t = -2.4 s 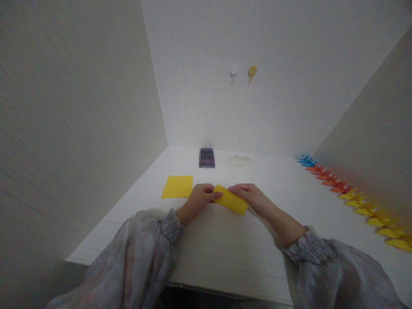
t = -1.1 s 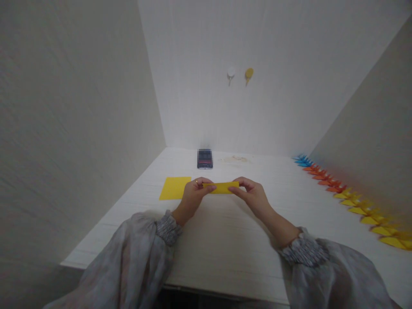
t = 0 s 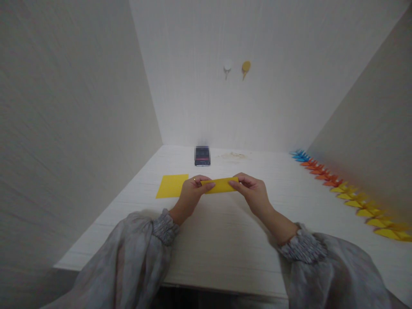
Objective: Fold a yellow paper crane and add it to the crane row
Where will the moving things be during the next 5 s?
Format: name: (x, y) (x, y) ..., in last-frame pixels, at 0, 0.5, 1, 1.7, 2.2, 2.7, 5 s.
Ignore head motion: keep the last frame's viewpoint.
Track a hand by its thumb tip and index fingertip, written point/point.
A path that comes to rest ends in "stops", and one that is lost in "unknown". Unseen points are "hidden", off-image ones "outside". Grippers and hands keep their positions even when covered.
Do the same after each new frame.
yellow folded origami paper: (221, 185) (221, 185) (221, 197) (222, 204) stops
left hand: (215, 184)/(212, 182) (214, 184)/(211, 183) (211, 199)/(215, 202) (208, 211)/(215, 215) (214, 208)/(220, 205) (214, 209)/(219, 206) (216, 204)/(212, 198)
right hand: (232, 183)/(231, 184) (231, 183)/(230, 184) (233, 198)/(228, 201) (235, 207)/(230, 210) (235, 207)/(230, 212) (237, 209)/(229, 212) (232, 204)/(225, 203)

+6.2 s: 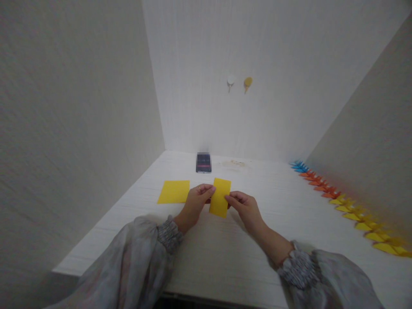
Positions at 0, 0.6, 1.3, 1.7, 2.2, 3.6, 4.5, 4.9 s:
yellow folded origami paper: (220, 197) (222, 202) (222, 202) (223, 202) (222, 201) (223, 208) (226, 215) (228, 204)
left hand: (216, 188)/(216, 190) (219, 194)/(218, 195) (220, 194)/(216, 195) (220, 195)/(217, 197) (220, 196)/(216, 198) (219, 198)/(219, 194) (225, 205)/(226, 206) (224, 204)/(222, 201)

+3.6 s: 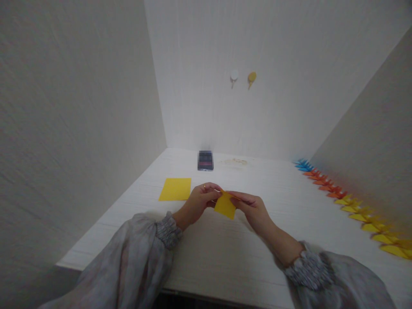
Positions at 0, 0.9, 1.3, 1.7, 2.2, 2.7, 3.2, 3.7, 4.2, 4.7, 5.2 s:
yellow folded origami paper: (225, 205) (228, 212) (231, 202) (232, 201) (231, 201) (232, 200) (233, 201) (234, 207) (229, 198) (224, 211) (220, 205)
left hand: (222, 195)/(222, 191) (227, 202)/(229, 204) (226, 201)/(224, 198) (226, 198)/(226, 197) (226, 198)/(225, 196) (226, 198)/(225, 197) (227, 201)/(225, 201) (228, 202)/(225, 204) (224, 196)/(221, 200) (225, 198)/(223, 199) (218, 191)/(215, 195)
right hand: (232, 201)/(227, 194) (226, 199)/(224, 200) (234, 192)/(233, 195) (235, 191)/(234, 195) (235, 192)/(234, 195) (236, 192)/(235, 195) (235, 194)/(236, 196) (233, 194)/(236, 198) (234, 192)/(232, 193) (227, 201)/(226, 204) (229, 199)/(231, 206)

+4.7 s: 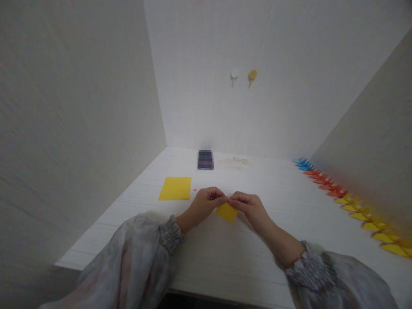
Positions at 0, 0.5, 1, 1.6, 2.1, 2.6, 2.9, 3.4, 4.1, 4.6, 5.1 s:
yellow folded origami paper: (227, 211) (222, 205) (224, 208) (220, 201) (227, 204) (231, 204) (232, 205) (233, 206) (223, 207) (226, 209) (225, 212)
left hand: (228, 198)/(225, 199) (220, 191)/(217, 195) (225, 197)/(223, 199) (219, 189)/(218, 193) (227, 196)/(225, 198) (225, 192)/(227, 192) (226, 194)/(230, 195) (227, 195)/(231, 194) (218, 196)/(217, 199) (226, 198)/(227, 200) (225, 198)/(227, 204)
right hand: (229, 201)/(228, 205) (232, 199)/(233, 206) (228, 199)/(226, 205) (236, 197)/(238, 204) (231, 197)/(231, 202) (236, 195)/(235, 200) (234, 197)/(233, 203) (233, 197)/(233, 204) (227, 204)/(226, 190) (233, 200)/(228, 195) (236, 207)/(231, 206)

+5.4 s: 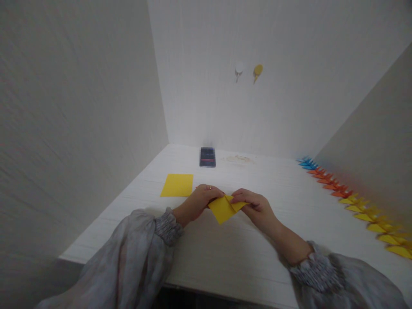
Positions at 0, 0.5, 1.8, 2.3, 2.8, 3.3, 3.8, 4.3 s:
yellow folded origami paper: (225, 209) (223, 207) (222, 207) (222, 204) (222, 204) (222, 206) (222, 213) (218, 200)
left hand: (224, 194)/(227, 199) (226, 193)/(224, 197) (226, 196)/(224, 198) (226, 194)/(225, 195) (224, 194)/(223, 194) (226, 195)/(224, 197) (226, 200)/(225, 201) (221, 192)/(219, 191)
right hand: (236, 203)/(231, 204) (238, 204)/(228, 200) (230, 198)/(229, 200) (233, 195)/(231, 194) (237, 190)/(232, 194) (231, 195)/(228, 196) (229, 198)/(227, 201) (248, 189)/(246, 193)

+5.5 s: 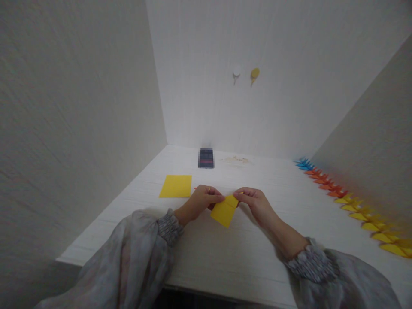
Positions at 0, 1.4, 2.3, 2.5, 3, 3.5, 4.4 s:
yellow folded origami paper: (225, 209) (227, 197) (223, 204) (222, 204) (220, 201) stops
left hand: (226, 197)/(224, 200) (224, 192)/(219, 181) (222, 193)/(220, 182) (222, 191)/(219, 181) (220, 188)/(216, 179) stops
right hand: (235, 193)/(234, 197) (241, 186)/(235, 179) (234, 201)/(226, 191) (235, 201)/(224, 198) (234, 202)/(223, 199) (234, 203)/(221, 200) (235, 192)/(225, 188)

